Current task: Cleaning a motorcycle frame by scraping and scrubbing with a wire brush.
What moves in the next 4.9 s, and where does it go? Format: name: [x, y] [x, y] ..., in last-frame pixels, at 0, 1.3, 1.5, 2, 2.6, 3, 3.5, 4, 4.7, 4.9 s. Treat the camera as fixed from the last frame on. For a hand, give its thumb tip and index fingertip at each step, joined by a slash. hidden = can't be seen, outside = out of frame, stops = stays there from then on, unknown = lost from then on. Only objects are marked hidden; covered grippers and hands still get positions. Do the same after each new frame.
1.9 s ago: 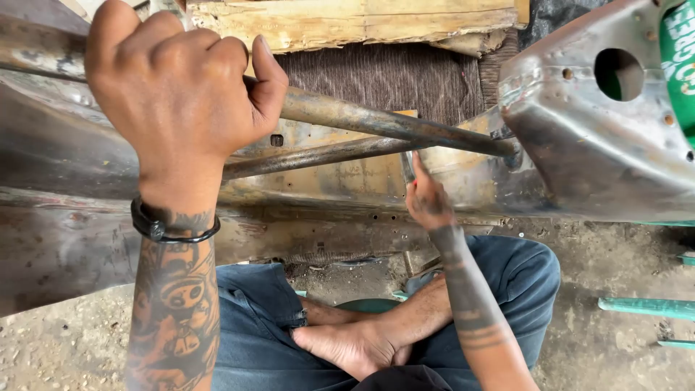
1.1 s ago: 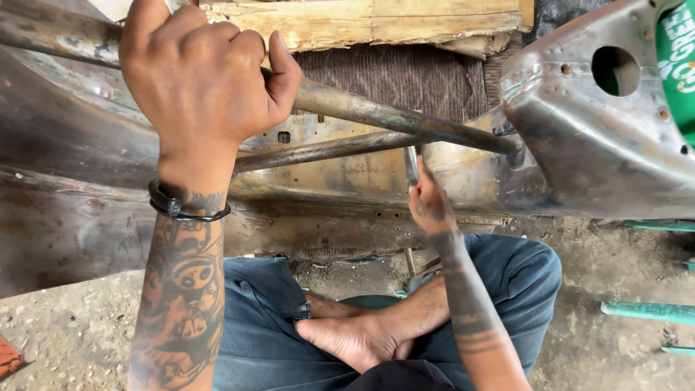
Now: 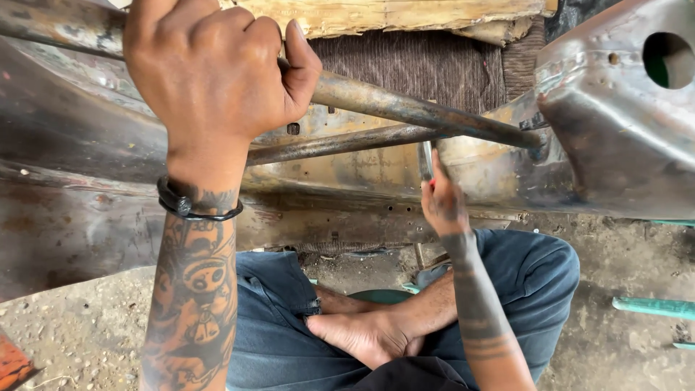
wire brush with red handle: [428, 171] [424, 163] [413, 151] [420, 183] [421, 204] [411, 147] [418, 201] [402, 160] [387, 150] [392, 181]
left hand: [285, 10]/[263, 55] outside/[251, 59] [264, 8]/[248, 55] [272, 5]/[249, 58] [260, 13]/[235, 70] [259, 13]/[233, 67] [257, 13]/[232, 64] outside/[247, 55] [268, 1]/[242, 57] outside/[245, 47]
right hand: [427, 183]/[437, 149] [423, 177]/[431, 142] [418, 165]/[419, 131] [420, 200]/[430, 164] [422, 226]/[431, 189] [409, 161]/[408, 146] [421, 226]/[429, 187] [400, 171]/[407, 136] [389, 160]/[387, 155] [395, 199]/[403, 165]

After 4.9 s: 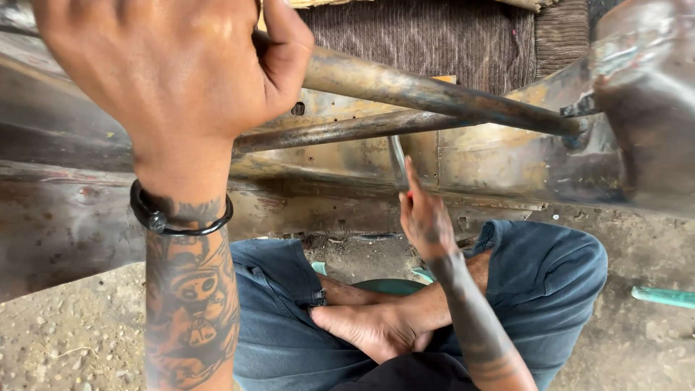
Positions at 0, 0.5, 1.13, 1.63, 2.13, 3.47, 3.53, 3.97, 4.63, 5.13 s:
wire brush with red handle: [401, 174] [392, 143] [398, 188] [385, 168] [364, 128] [425, 189] [431, 172] [420, 182] [436, 146] [434, 153]
left hand: outside/[230, 36] outside/[241, 53] outside/[234, 45] outside/[235, 56] outside/[231, 55] unknown
right hand: [403, 194]/[413, 157] [394, 157]/[393, 138] [401, 205]/[409, 167] [388, 189]/[394, 151] [369, 146]/[369, 136] [424, 200]/[432, 169] [430, 184]/[438, 154] [421, 201]/[431, 166] [432, 162]/[437, 140] [427, 163]/[435, 142]

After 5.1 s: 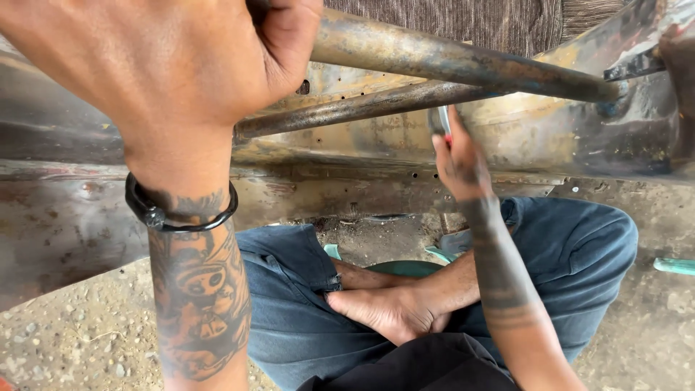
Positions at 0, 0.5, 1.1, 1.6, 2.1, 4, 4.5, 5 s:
wire brush with red handle: [443, 125] [434, 170] [413, 143] [391, 106] [430, 173] [499, 200] [381, 194] [443, 181]
right hand: [436, 136]/[445, 113] [431, 183]/[443, 151] [410, 160]/[420, 128] [385, 125]/[391, 100] [435, 194]/[435, 165] [505, 211]/[500, 200] [390, 202]/[388, 197] [456, 195]/[452, 184]

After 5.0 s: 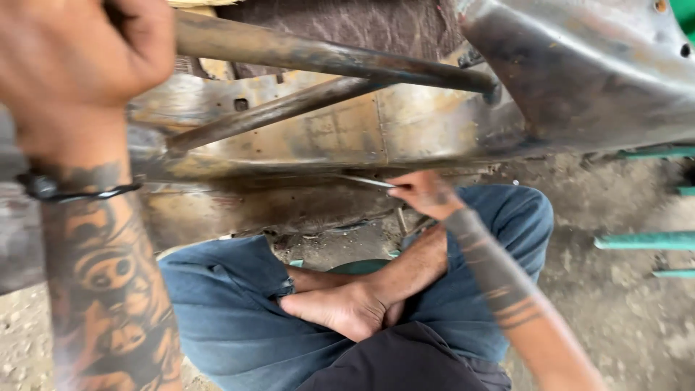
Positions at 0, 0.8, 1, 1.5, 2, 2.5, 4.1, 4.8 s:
wire brush with red handle: [380, 184] [417, 193] [314, 199] [405, 197] [279, 201] [480, 204] [481, 152] [481, 179]
right hand: [393, 194]/[390, 185] [426, 203]/[421, 190] [330, 209]/[323, 198] [415, 210]/[411, 196] [300, 212]/[298, 204] [516, 243]/[502, 206] [483, 193]/[494, 159] [474, 217]/[486, 192]

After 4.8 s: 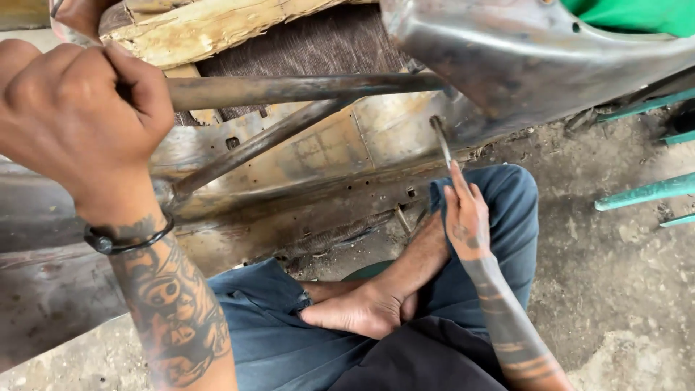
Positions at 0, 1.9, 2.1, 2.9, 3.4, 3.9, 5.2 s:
wire brush with red handle: [446, 154] [482, 153] [478, 157] [469, 164] [474, 156] [485, 160] [537, 170]
left hand: [107, 42]/[113, 99] [98, 43]/[92, 85] [93, 41]/[95, 85] [105, 39]/[107, 87] [98, 45]/[106, 109] [103, 42]/[109, 109] [94, 46]/[113, 83]
right hand: [449, 192]/[453, 165] [486, 187]/[490, 159] [490, 190]/[491, 165] [481, 186]/[480, 167] [487, 190]/[485, 168] [499, 190]/[498, 167] [560, 205]/[558, 174]

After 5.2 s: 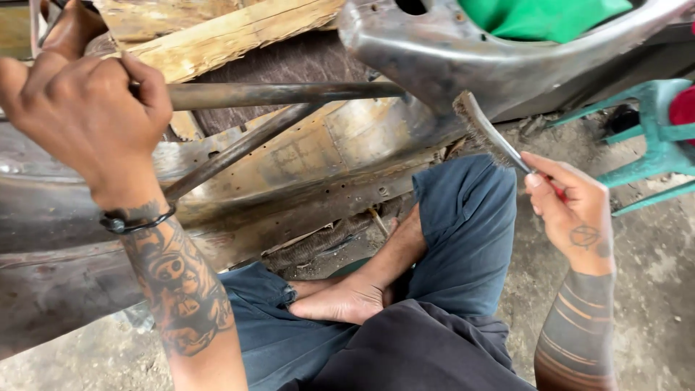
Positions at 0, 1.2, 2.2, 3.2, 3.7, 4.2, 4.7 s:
wire brush with red handle: [508, 152] hidden [281, 66] [312, 80] [309, 83] [296, 82] [268, 76]
left hand: [118, 45]/[132, 80] [112, 32]/[123, 74] [220, 175]/[192, 142] [218, 182]/[199, 154] [225, 181]/[203, 155] [228, 184]/[207, 158] [152, 213]/[147, 196]
right hand: [530, 181]/[526, 155] outside [326, 101]/[291, 55] [345, 107]/[315, 65] [338, 112]/[305, 61] [330, 110]/[289, 52] [307, 101]/[254, 47]

